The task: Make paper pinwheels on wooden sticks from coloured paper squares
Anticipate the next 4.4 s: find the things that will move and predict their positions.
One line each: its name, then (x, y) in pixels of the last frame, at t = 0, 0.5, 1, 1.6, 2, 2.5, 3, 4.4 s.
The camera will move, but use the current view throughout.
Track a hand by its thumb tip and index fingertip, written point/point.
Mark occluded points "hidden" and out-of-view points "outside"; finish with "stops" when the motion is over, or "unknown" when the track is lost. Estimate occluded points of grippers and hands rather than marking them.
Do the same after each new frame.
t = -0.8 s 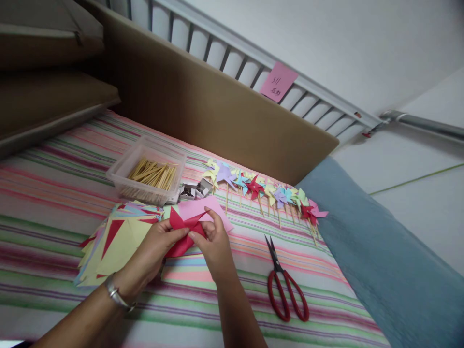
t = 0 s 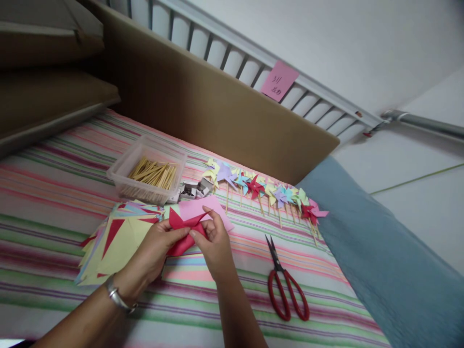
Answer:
red paper pinwheel: (186, 232) (187, 230) (186, 230) (187, 230) (188, 231) (185, 231) (185, 238) (136, 240)
left hand: (194, 228)/(194, 219) (194, 227)/(195, 228) (195, 228)/(195, 223) (195, 229)/(195, 224) (197, 232)/(195, 224) (194, 229)/(195, 223) (192, 238)/(194, 230) (137, 244)/(143, 241)
right hand: (192, 230)/(202, 207) (194, 229)/(203, 207) (194, 229)/(203, 208) (194, 230)/(202, 210) (194, 231)/(201, 210) (193, 234)/(197, 212) (212, 220)/(214, 211) (147, 155)/(139, 155)

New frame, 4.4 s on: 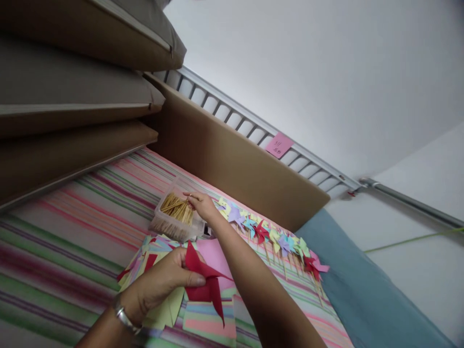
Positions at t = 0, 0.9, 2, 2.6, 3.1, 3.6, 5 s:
red paper pinwheel: (205, 278) (253, 306) (247, 297) (247, 296) (243, 293) (240, 290) (225, 269)
thin wooden stick: hidden (239, 285) (232, 284) (231, 283) (228, 281) hidden hidden
left hand: (210, 282)/(207, 280) (236, 299)/(236, 303) (224, 285)/(233, 287) (225, 285)/(231, 288) (224, 281)/(226, 285) (225, 281)/(224, 285) (220, 266)/(214, 255)
right hand: (187, 197)/(180, 195) (238, 277)/(236, 277) (231, 284)/(231, 281) (230, 283)/(231, 282) (229, 285)/(228, 283) (230, 289)/(227, 283) (220, 287)/(219, 289)

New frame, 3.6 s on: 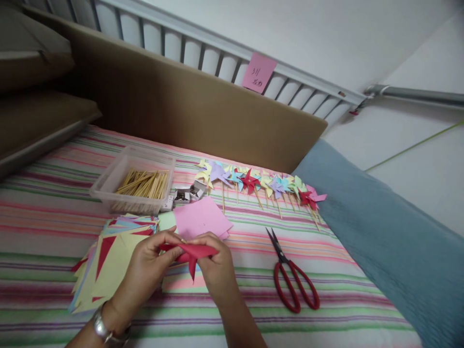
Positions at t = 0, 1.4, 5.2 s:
red paper pinwheel: (191, 253) (176, 234) (297, 194)
left hand: (185, 245)/(184, 250) (176, 232)/(171, 222) unknown
right hand: (195, 251)/(187, 247) (185, 251)/(184, 253) (289, 230)/(284, 227)

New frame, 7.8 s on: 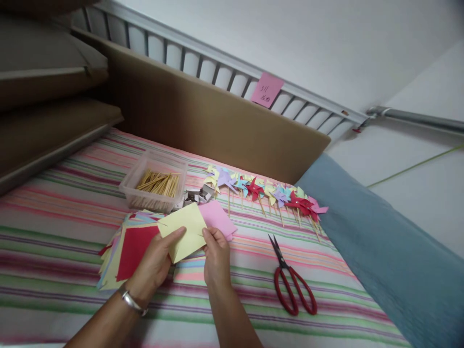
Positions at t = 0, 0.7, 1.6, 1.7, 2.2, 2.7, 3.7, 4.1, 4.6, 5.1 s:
yellow paper square: (183, 232) (158, 230) (133, 220) (138, 220) (146, 223) (154, 224) (159, 228) stops
red-handled scissors: (286, 273) (286, 276) (232, 268) (204, 272) (192, 295) (189, 294) (194, 295) stops
left hand: (188, 228)/(188, 222) (163, 225)/(166, 216) (140, 219)/(143, 206) (143, 220)/(146, 207) (152, 223)/(155, 212) (157, 226)/(160, 214) (162, 231)/(167, 218) (166, 233)/(170, 220) stops
right hand: (205, 227)/(203, 230) (276, 275)/(280, 268) (227, 266)/(222, 254) (190, 273)/(194, 253) (179, 293)/(177, 292) (174, 299)/(174, 300) (179, 303)/(180, 302) (179, 299)/(180, 298) (175, 296)/(178, 297) (176, 297)/(178, 298)

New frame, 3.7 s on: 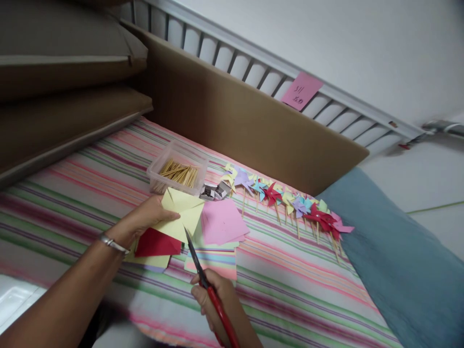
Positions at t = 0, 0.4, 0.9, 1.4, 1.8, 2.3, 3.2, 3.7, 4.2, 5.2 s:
yellow paper square: (179, 215) (183, 216) (181, 216) (182, 216) (181, 215) (177, 207) (192, 201) stops
red-handled scissors: (207, 284) (207, 283) (205, 282) (205, 282) (205, 280) (207, 279) (207, 275) (208, 275) (204, 274) (206, 270)
left hand: (183, 218)/(187, 206) (187, 220)/(190, 209) (186, 221)/(189, 209) (186, 221)/(189, 210) (185, 220)/(189, 208) (183, 207)/(184, 196) (195, 202)/(193, 192) (199, 203)/(197, 199) (198, 202)/(194, 199) (198, 204)/(196, 203)
right hand: (192, 288)/(192, 288) (192, 285)/(192, 284) (189, 281)/(190, 283) (190, 282)/(190, 283) (190, 282)/(191, 283) (196, 278)/(195, 278) (198, 270)/(190, 272) (195, 266)/(191, 277) (190, 270)/(188, 264) (188, 261)/(189, 269)

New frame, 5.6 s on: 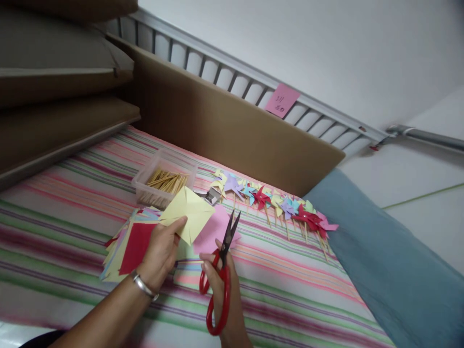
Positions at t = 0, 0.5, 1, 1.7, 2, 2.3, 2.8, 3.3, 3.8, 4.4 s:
yellow paper square: (186, 216) (214, 245) (196, 234) (177, 208) (181, 212) (181, 212) (182, 214) (181, 214) (171, 207) (213, 242)
red-handled scissors: (221, 264) (239, 264) (235, 262) (195, 286) (198, 281) (197, 283) (198, 281) (196, 280) (207, 275) (237, 261)
left hand: (190, 216)/(188, 212) (210, 237)/(212, 236) (202, 230)/(200, 221) (180, 209)/(178, 203) (185, 212)/(184, 207) (184, 212)/(181, 208) (186, 214)/(184, 210) (184, 213)/(181, 207) (175, 208)/(173, 203) (211, 235)/(213, 233)
right hand: (208, 258)/(216, 243) (223, 259)/(226, 241) (219, 259)/(225, 239) (188, 281)/(179, 281) (190, 274)/(182, 275) (187, 275)/(180, 278) (186, 271)/(180, 276) (182, 272)/(178, 278) (190, 270)/(196, 256) (221, 257)/(232, 240)

